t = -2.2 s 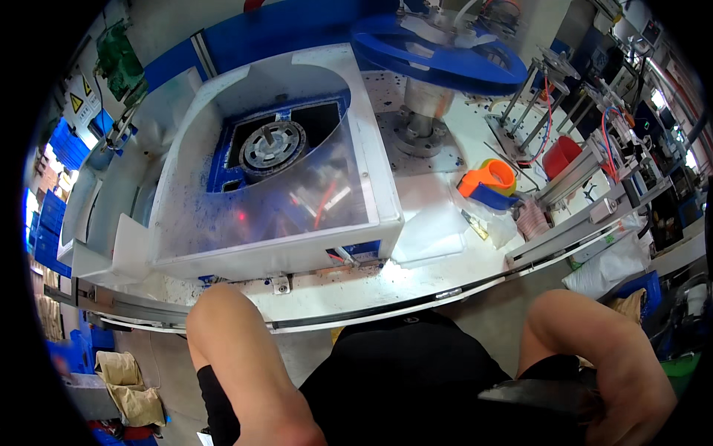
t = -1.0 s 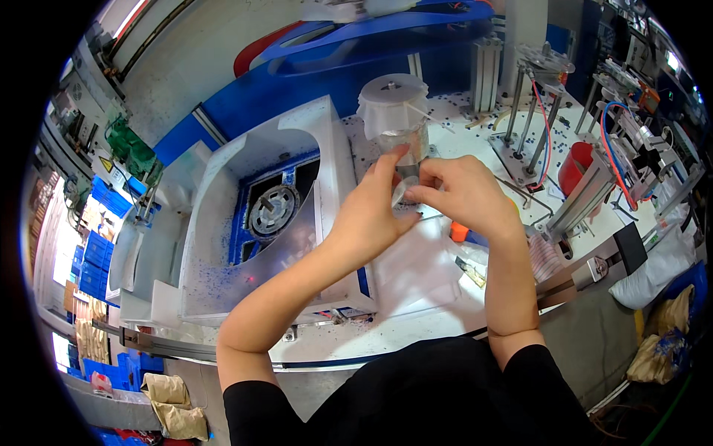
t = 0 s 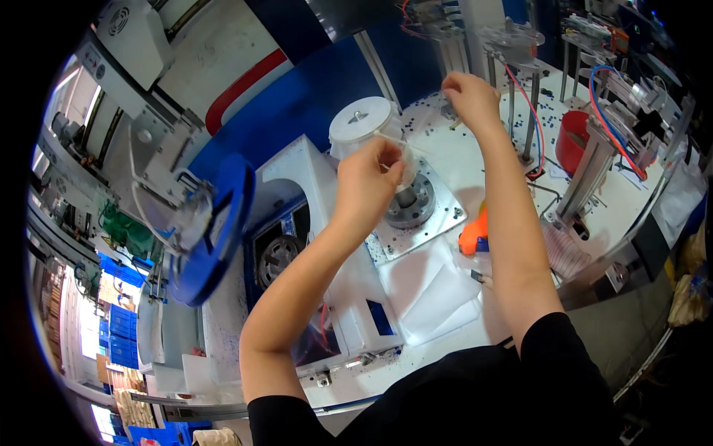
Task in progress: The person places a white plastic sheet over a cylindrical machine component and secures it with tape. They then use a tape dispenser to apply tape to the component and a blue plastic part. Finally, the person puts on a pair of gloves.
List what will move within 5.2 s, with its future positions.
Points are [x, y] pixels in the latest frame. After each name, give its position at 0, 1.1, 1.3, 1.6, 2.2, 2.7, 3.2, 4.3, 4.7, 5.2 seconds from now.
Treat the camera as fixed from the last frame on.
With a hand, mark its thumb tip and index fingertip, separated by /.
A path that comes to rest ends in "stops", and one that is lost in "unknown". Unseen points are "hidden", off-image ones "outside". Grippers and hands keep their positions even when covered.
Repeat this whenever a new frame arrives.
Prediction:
orange and blue tape dispenser: [476, 235] [476, 235] [476, 235] [476, 235] [476, 235] [476, 235] [476, 235] [484, 235] [473, 266] [461, 312]
strip of clear tape: [421, 126] [399, 159] [395, 165] [392, 168] [369, 164] [381, 155] [379, 149] hidden hidden hidden
left hand: [400, 166]/[395, 159] [394, 170]/[385, 157] [393, 175]/[383, 159] [389, 178]/[379, 157] [360, 166]/[341, 161] [364, 158]/[345, 122] [361, 153]/[350, 125] [441, 252]/[448, 217] [452, 270]/[454, 257] [472, 260]/[489, 252]
right hand: [447, 91]/[445, 90] [363, 110]/[357, 110] [357, 111]/[348, 107] [355, 101]/[349, 97] [379, 76]/[353, 115] [373, 73]/[354, 118] [488, 135]/[467, 135] [477, 275]/[497, 245] [467, 310]/[490, 272] [464, 329]/[481, 315]

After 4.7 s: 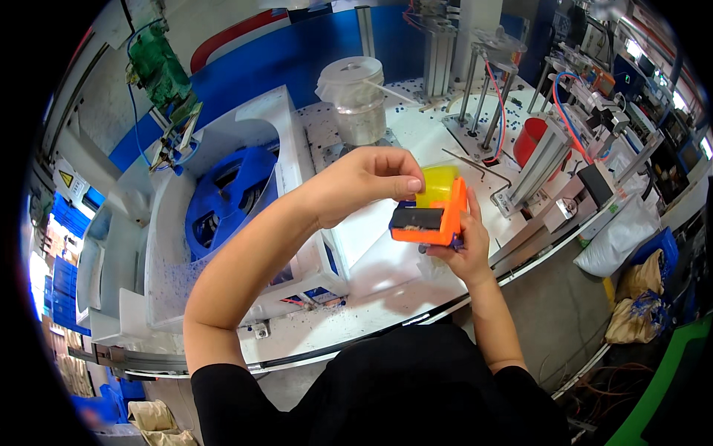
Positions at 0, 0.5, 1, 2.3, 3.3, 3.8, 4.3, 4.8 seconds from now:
orange and blue tape dispenser: [431, 212] [415, 256] [412, 268] [438, 262] [424, 226] [433, 202] [444, 192] [466, 200]
strip of clear tape: hidden hidden hidden hidden [362, 181] [347, 156] [353, 163] [359, 168]
left hand: [420, 190]/[421, 184] [438, 187]/[451, 189] [409, 202]/[415, 202] [390, 204]/[381, 192] [319, 171]/[313, 169] [297, 117]/[294, 111] [409, 190]/[413, 179] [309, 111]/[303, 106]
right hand: [423, 252]/[447, 219] [417, 273]/[436, 258] [416, 288]/[435, 269] [443, 289]/[460, 263] [427, 253]/[446, 222] [430, 230]/[454, 200] [443, 200]/[461, 186] [425, 226]/[379, 184]

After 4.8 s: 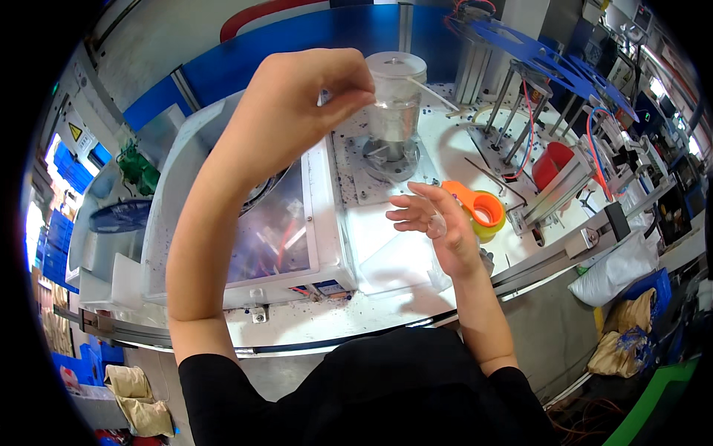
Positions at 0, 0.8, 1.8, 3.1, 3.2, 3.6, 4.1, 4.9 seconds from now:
strip of clear tape: [399, 165] [365, 96] [357, 75] [380, 104] [380, 105] [393, 106] hidden hidden
white zip tie: [409, 78] [409, 78] [409, 78] [409, 78] [409, 81] [441, 24] [445, 80] [434, 130]
left hand: [361, 98]/[356, 91] [328, 56]/[326, 57] [333, 49]/[333, 53] [379, 79]/[384, 78] [369, 85]/[370, 74] [386, 104]/[379, 79] [384, 107]/[375, 81] [390, 106]/[382, 83]
right hand: [458, 234]/[409, 184] [404, 149]/[398, 131] [392, 103]/[400, 114] [401, 104]/[409, 112] [419, 99]/[425, 104] [459, 29]/[455, 33] [451, 71]/[480, 76] [418, 63]/[409, 63]

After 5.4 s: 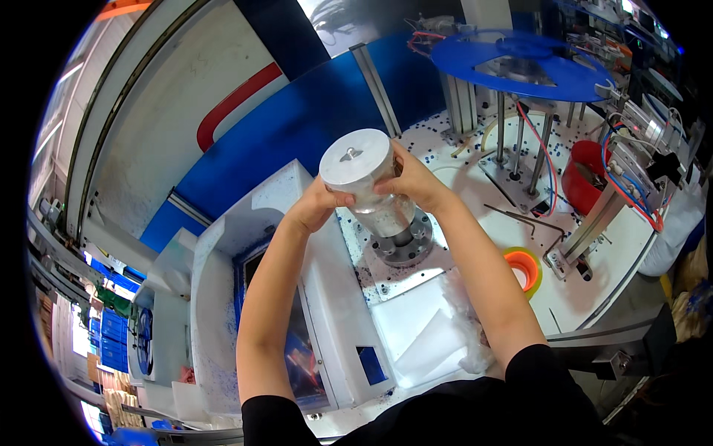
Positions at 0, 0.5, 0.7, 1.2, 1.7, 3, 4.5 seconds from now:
crumpled clear plastic wrap: [468, 334] [468, 334] [468, 334] [468, 334] [492, 342] outside outside
grey and white work glove: [526, 328] [526, 328] [526, 328] [526, 328] [504, 325] outside outside
left hand: [355, 204]/[359, 162] [342, 202]/[354, 166] [345, 199]/[355, 167] [346, 209]/[296, 178] [413, 438]/[457, 403] outside outside
right hand: [372, 193]/[369, 143] [368, 196]/[363, 147] [362, 195]/[376, 149] [419, 241]/[464, 179] [505, 337]/[506, 326] outside outside

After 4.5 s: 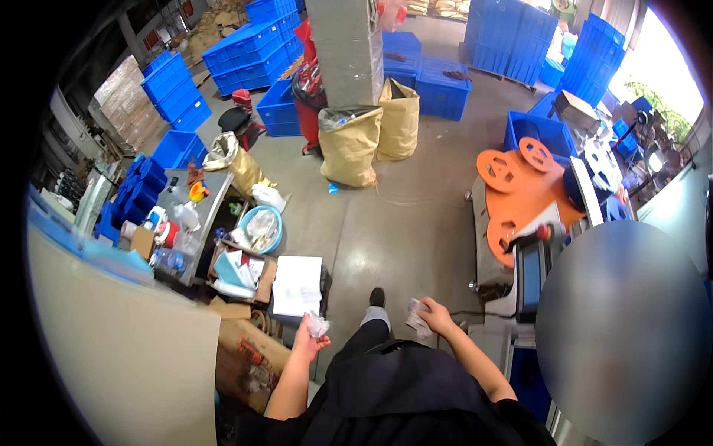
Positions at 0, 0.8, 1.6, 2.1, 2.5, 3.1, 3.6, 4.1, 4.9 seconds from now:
crumpled clear plastic wrap: [316, 326] [321, 123] hidden hidden hidden hidden hidden hidden hidden
grey and white work glove: [419, 318] [481, 202] [480, 66] [504, 70] [536, 71] [547, 72] [552, 75] [556, 88] [553, 94]
left hand: [304, 314]/[321, 320] [321, 115]/[326, 120] [462, 72]/[466, 74] [502, 70]/[502, 69] [528, 69]/[531, 67] [540, 73]/[543, 77] [545, 74]/[549, 73] [549, 89]/[551, 92] [548, 101]/[551, 106]
right hand: [419, 313]/[421, 304] [481, 201]/[482, 200] [487, 71]/[487, 72] [509, 74]/[515, 81] [538, 79]/[541, 82] [545, 72]/[550, 77] [553, 82]/[551, 82] [562, 89]/[565, 95] [551, 86]/[549, 87]

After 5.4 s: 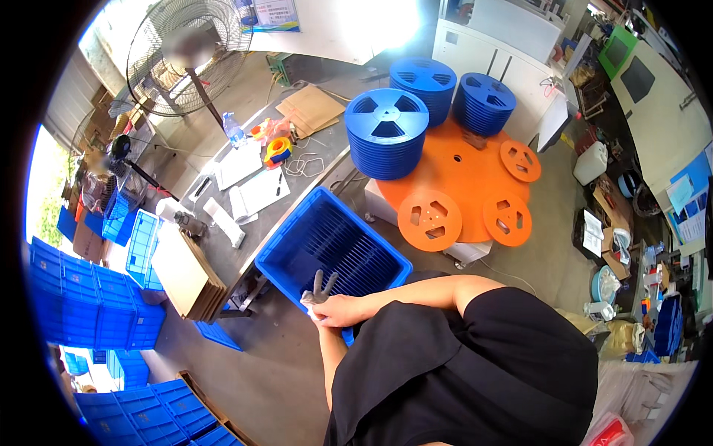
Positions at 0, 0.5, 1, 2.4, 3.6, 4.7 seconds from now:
grey and white work glove: [317, 297] [326, 314] [307, 312] [320, 297] [303, 293] [334, 312]
left hand: [312, 292]/[319, 278] [319, 304]/[327, 297] [299, 299]/[295, 281] [326, 277]/[328, 263] [312, 274]/[297, 264] [313, 297]/[337, 282]
right hand: [322, 325]/[323, 320] [338, 332]/[337, 326] [328, 291]/[324, 272] [325, 269]/[321, 263] [313, 311]/[310, 305] [356, 340]/[342, 333]

